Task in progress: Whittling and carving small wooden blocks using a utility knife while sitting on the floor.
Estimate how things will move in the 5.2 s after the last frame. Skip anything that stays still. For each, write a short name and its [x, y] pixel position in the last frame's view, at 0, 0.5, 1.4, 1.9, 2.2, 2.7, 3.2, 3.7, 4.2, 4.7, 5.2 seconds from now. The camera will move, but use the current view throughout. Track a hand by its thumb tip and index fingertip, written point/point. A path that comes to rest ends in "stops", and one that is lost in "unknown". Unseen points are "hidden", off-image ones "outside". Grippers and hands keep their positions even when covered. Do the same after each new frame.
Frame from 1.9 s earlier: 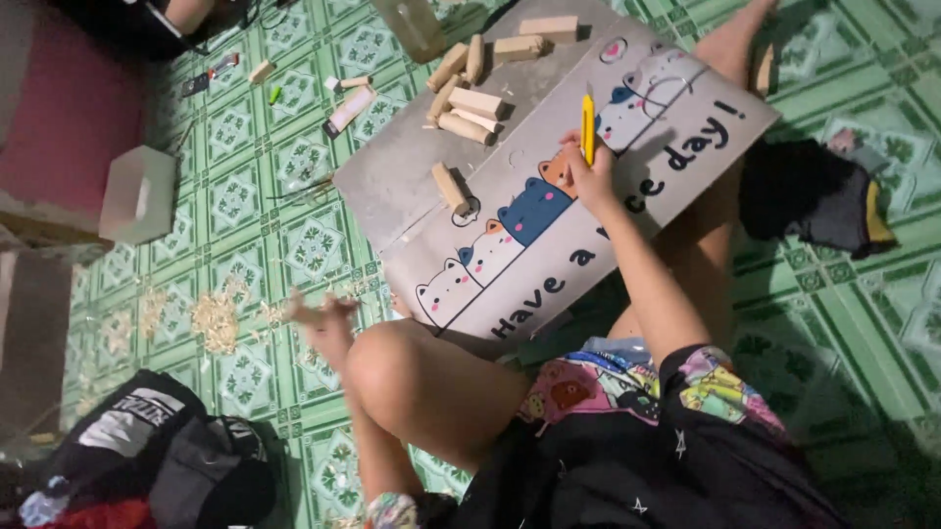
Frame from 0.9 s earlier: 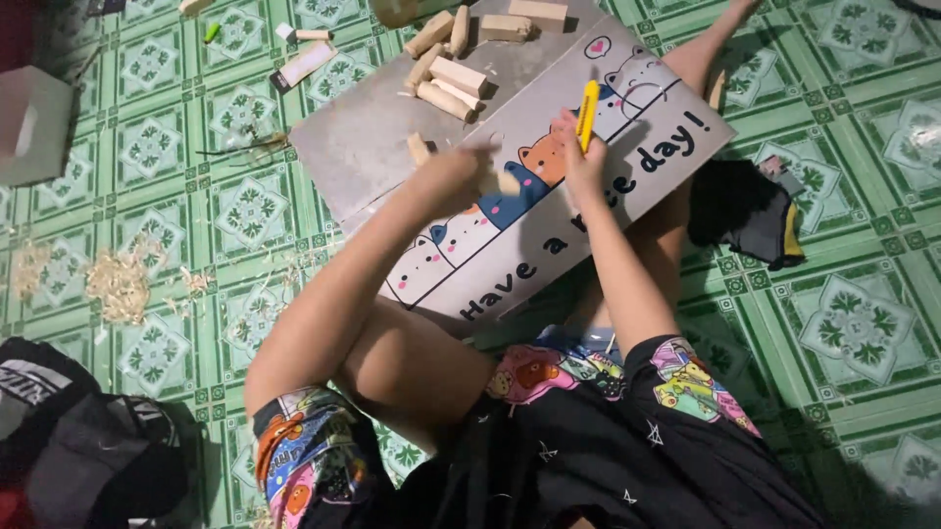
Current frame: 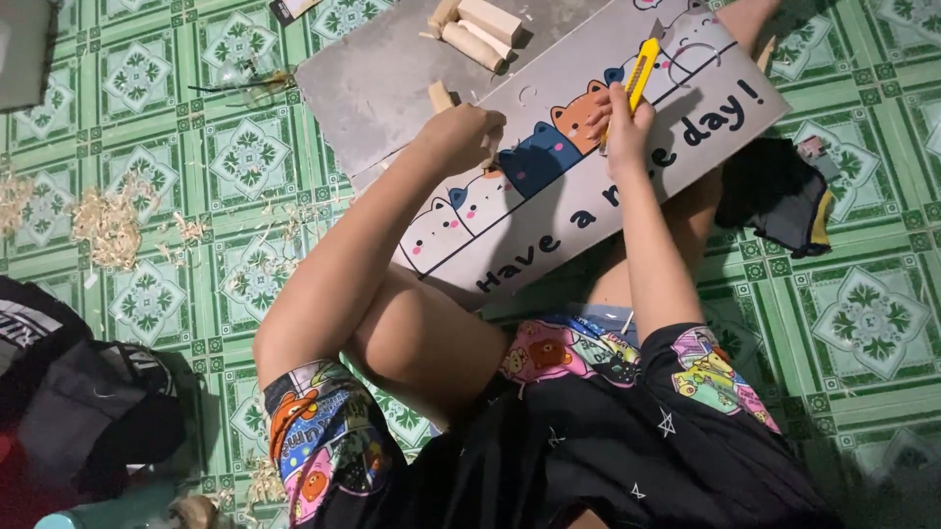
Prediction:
yellow utility knife: [641, 76] [643, 82] [600, 87] stops
pale whittled wooden block: [490, 150] [496, 101] stops
left hand: [480, 139]/[486, 143] [455, 39]/[459, 3] [651, 283]/[701, 150] [755, 325]/[835, 306] [582, 167]/[630, 180] [526, 109]/[587, 151] [538, 140]/[591, 173] [529, 85]/outside [575, 91]/[629, 92] [543, 76]/[567, 151] [530, 93]/[566, 80]
right hand: [616, 83]/[604, 97] [619, 88]/[632, 64] [588, 214]/[579, 92] [444, 327]/[392, 336] [543, 195]/[516, 214] [548, 114]/[506, 132] [550, 135]/[463, 163] [617, 65]/[625, 80] [611, 114]/[557, 106] [541, 200]/[504, 152] [511, 180]/[509, 152]

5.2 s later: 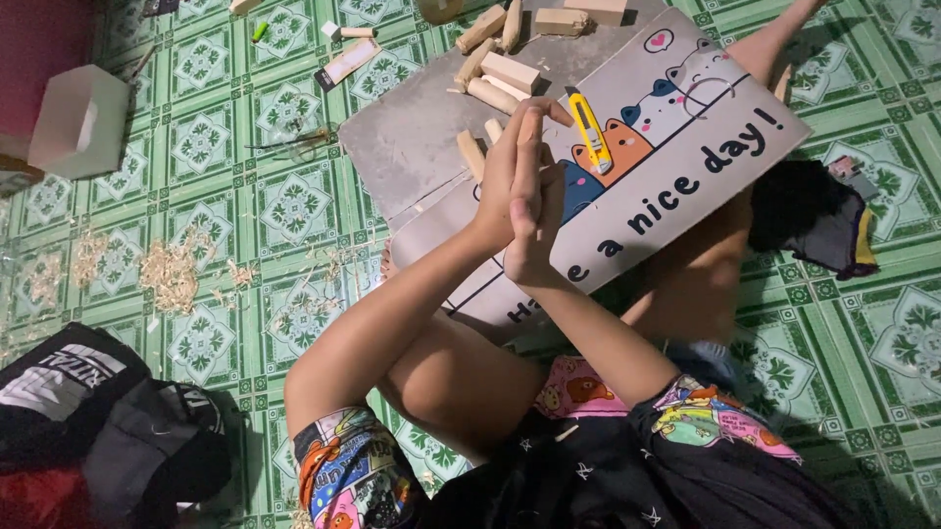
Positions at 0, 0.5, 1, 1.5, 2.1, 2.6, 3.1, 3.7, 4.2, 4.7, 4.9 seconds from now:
yellow utility knife: [590, 131] [590, 131] [590, 131] [596, 122] [639, 146] [542, 215] [591, 190] [568, 221] [575, 175] [592, 229] [593, 223]
pale whittled wooden block: [494, 132] [494, 132] [498, 134] [516, 131] [519, 176] [501, 188] [524, 188] [522, 184] [524, 184] [547, 182] [548, 178]
left hand: [528, 133]/[561, 118] [474, 76]/[449, 49] [498, 119]/[431, 94] [472, 101]/[500, 154] [470, 137]/[523, 161] [465, 151]/[513, 130] [497, 169]/[536, 126] [460, 151]/[529, 152] [484, 139]/[531, 224] [489, 173]/[542, 198] [493, 167]/[542, 200]
right hand: [515, 211]/[514, 186] [529, 129]/[526, 142] [495, 162]/[498, 156] [584, 140]/[599, 129] [620, 188]/[607, 141] [541, 237]/[544, 197] [570, 215]/[578, 177] [545, 256]/[552, 215] [578, 208]/[584, 184] [560, 270]/[570, 226] [557, 266]/[570, 218]

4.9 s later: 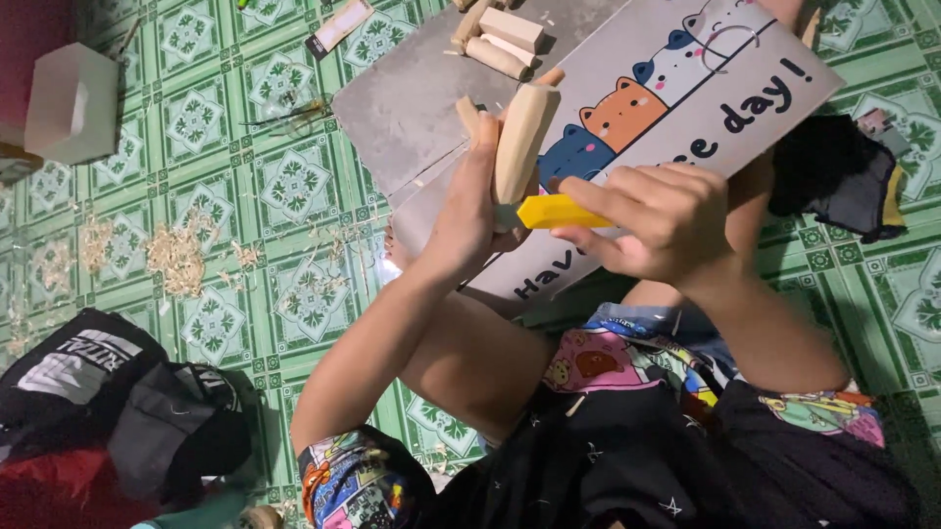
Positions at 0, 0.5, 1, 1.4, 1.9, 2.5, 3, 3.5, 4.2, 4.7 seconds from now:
yellow utility knife: [570, 213] [714, 121] [583, 214] [596, 192] [617, 146] [699, 114] [612, 227] [592, 233] [596, 211] [605, 191]
pale whittled wooden block: [522, 150] [547, 189] [538, 157] [540, 156] [545, 155] [527, 167] [531, 160] [536, 181] [547, 162] [546, 156]
left hand: [477, 130]/[536, 164] [512, 156]/[577, 151] [486, 133]/[550, 168] [490, 123]/[553, 176] [503, 129]/[560, 186] [492, 139]/[537, 183] [515, 153]/[534, 89] [495, 144]/[559, 124] [494, 145]/[562, 121] [501, 141]/[559, 117]
right hand: [555, 237]/[568, 183] [698, 131]/[691, 84] [566, 240]/[583, 183] [577, 221]/[595, 158] [595, 160]/[612, 116] [682, 115]/[687, 98] [593, 243]/[605, 203] [575, 260]/[588, 212] [571, 236]/[598, 183] [574, 203]/[617, 172]

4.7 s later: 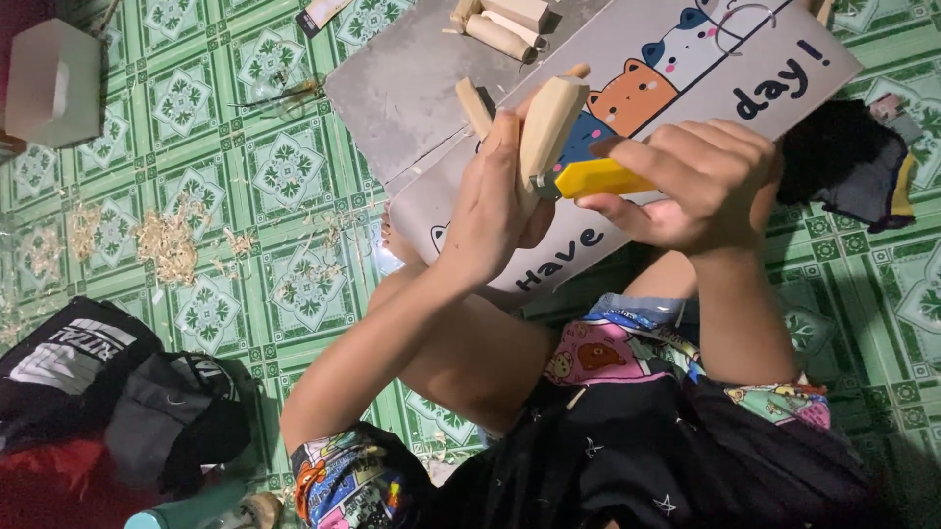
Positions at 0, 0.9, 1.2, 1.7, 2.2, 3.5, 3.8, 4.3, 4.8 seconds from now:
yellow utility knife: [607, 178] [655, 168] [678, 159] [657, 163] [652, 165] [631, 149] [607, 156] [610, 150] [582, 178]
pale whittled wooden block: [545, 141] [493, 144] [501, 150] [503, 149] [505, 150] [508, 148] [508, 146] [510, 137] [516, 146]
left hand: [497, 126]/[560, 98] [453, 115]/[506, 141] [464, 122]/[524, 102] [473, 122]/[524, 110] [462, 129]/[523, 111] [471, 131]/[524, 124] [470, 126]/[524, 121] [528, 131]/[535, 154] [562, 161]/[535, 170]
right hand: [575, 190]/[620, 157] [635, 206]/[642, 169] [660, 190]/[665, 168] [643, 192]/[646, 160] [638, 192]/[623, 185] [623, 165]/[601, 156] [631, 184]/[612, 154] [621, 227]/[592, 155] [614, 239]/[578, 186]

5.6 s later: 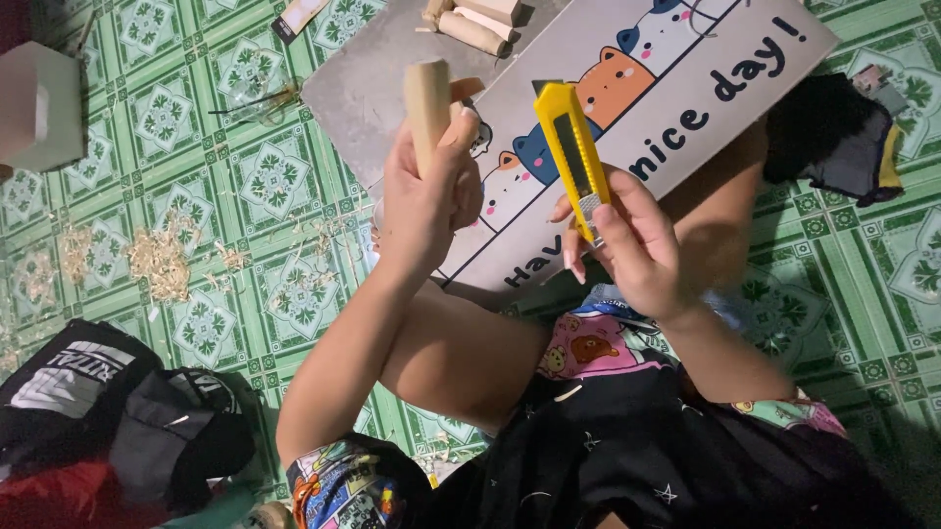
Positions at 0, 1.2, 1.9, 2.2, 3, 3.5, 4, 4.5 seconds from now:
yellow utility knife: [573, 159] [595, 197] [558, 206] [610, 130] [576, 189] [624, 189] [572, 216] [566, 233]
pale whittled wooden block: [429, 118] [505, 162] [510, 155] [523, 164] [521, 154] [517, 166] [522, 164] [531, 170]
left hand: [463, 123]/[472, 92] [470, 131]/[525, 133] [462, 133]/[527, 110] [479, 153]/[543, 158] [482, 126]/[543, 83] [476, 119]/[536, 179] [484, 124]/[541, 161] [481, 160]/[547, 148]
right hand: [599, 213]/[573, 172] [607, 217]/[590, 164] [553, 231]/[547, 171] [626, 163]/[650, 172] [567, 198]/[568, 153] [609, 208]/[610, 157] [559, 233]/[558, 182] [561, 256]/[548, 199]

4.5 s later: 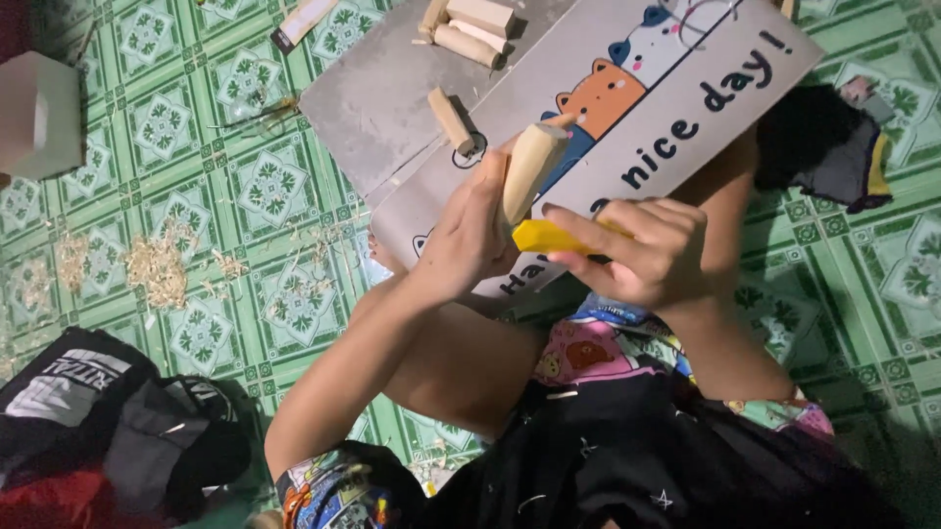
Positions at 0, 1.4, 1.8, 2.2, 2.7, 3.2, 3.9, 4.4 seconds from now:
yellow utility knife: [563, 238] [569, 231] [573, 230] [580, 215] [586, 207] [584, 217] [562, 219] [602, 204]
pale whittled wooden block: [528, 176] [524, 179] [528, 182] [529, 170] [531, 164] [513, 168] [494, 163] [480, 156]
left hand: [478, 167]/[544, 154] [472, 138]/[541, 191] [477, 155]/[544, 174] [477, 157]/[546, 173] [474, 153]/[545, 173] [463, 151]/[530, 176] [452, 122]/[499, 188] [442, 127]/[485, 170]
right hand: [558, 261]/[545, 204] [567, 247]/[557, 195] [566, 254]/[554, 197] [567, 244]/[561, 181] [576, 235]/[570, 173] [582, 231]/[608, 175] [602, 222]/[593, 213] [629, 228]/[632, 200]

